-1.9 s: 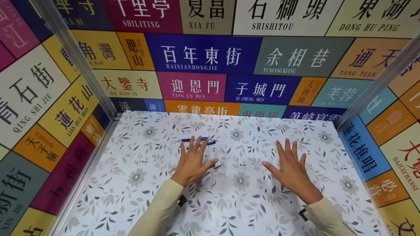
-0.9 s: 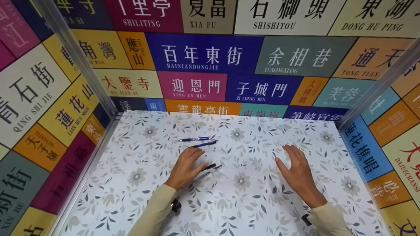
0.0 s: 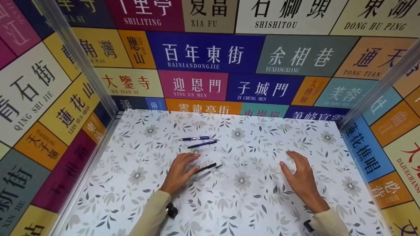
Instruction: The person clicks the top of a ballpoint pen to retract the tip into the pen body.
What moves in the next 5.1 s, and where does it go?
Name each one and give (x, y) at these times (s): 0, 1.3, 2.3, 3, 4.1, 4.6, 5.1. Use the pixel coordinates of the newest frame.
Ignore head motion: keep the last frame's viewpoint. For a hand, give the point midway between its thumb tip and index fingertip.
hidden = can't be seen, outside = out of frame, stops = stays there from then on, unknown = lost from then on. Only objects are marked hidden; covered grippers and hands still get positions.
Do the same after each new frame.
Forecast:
red ballpoint pen: hidden (186, 162) (187, 162) (186, 162) (199, 161) (206, 163) (214, 165)
left hand: (203, 158) (189, 160) (188, 162) (188, 161) (200, 161) (206, 162) (214, 164)
right hand: (288, 155) (287, 160) (285, 162) (284, 164) (282, 163) (278, 164) (274, 164)

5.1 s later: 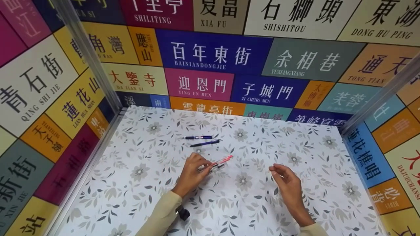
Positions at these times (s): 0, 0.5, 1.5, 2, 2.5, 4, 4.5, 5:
red ballpoint pen: (217, 164) (224, 165) (232, 168) (236, 168) (238, 166) (241, 169) (242, 174) (243, 177)
left hand: (217, 163) (223, 165) (231, 168) (235, 168) (238, 167) (243, 175) (245, 179) (248, 180)
right hand: (277, 165) (272, 165) (259, 166) (254, 165) (255, 160) (247, 159) (247, 162) (250, 163)

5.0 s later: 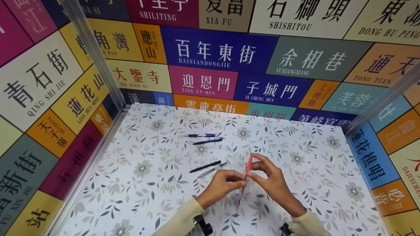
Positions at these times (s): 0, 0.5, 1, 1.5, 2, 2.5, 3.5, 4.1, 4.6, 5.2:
red ballpoint pen: (246, 176) (247, 176) (248, 176) (249, 177) (250, 178) (249, 175) (241, 172) (230, 170) (221, 166) (213, 164)
left hand: (251, 178) (252, 180) (253, 179) (254, 180) (255, 179) (254, 177) (243, 173) (232, 171) (222, 167) (214, 164)
right hand: (253, 161) (254, 163) (253, 163) (255, 164) (257, 164) (257, 161) (265, 161) (271, 167) (273, 168) (277, 168)

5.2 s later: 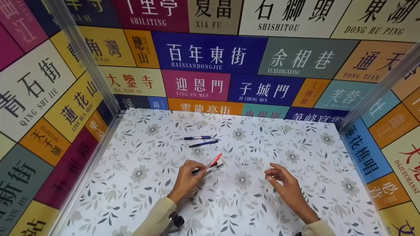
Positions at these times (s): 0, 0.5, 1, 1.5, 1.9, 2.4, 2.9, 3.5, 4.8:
red ballpoint pen: (209, 166) (203, 166) (197, 164) (192, 163) (187, 163) (185, 162) stops
left hand: (210, 166) (205, 166) (200, 164) (194, 163) (190, 163) (188, 163) (185, 162) (190, 161) (205, 167)

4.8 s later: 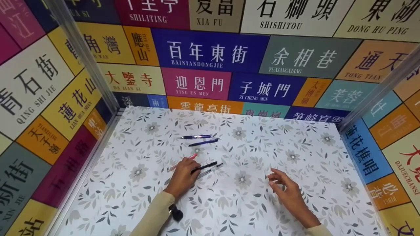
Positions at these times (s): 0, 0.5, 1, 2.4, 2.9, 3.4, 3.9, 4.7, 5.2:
black ballpoint pen: (201, 168) (201, 168) (202, 168) (216, 167) (223, 169) (229, 173) (234, 175) (238, 178) (240, 179)
left hand: (205, 166) (205, 166) (204, 166) (217, 167) (223, 170) (230, 174) (234, 176) (239, 178) (241, 181)
right hand: (273, 172) (274, 173) (273, 174) (271, 169) (266, 170) (266, 171) (263, 170) (258, 170) (255, 169)

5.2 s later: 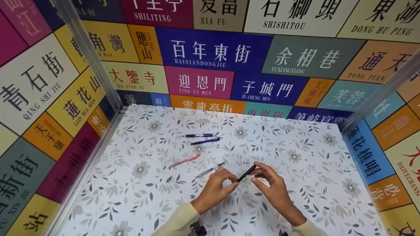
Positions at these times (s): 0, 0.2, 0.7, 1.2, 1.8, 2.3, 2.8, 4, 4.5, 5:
left hand: (243, 179) (244, 180) (246, 181) (248, 181) stops

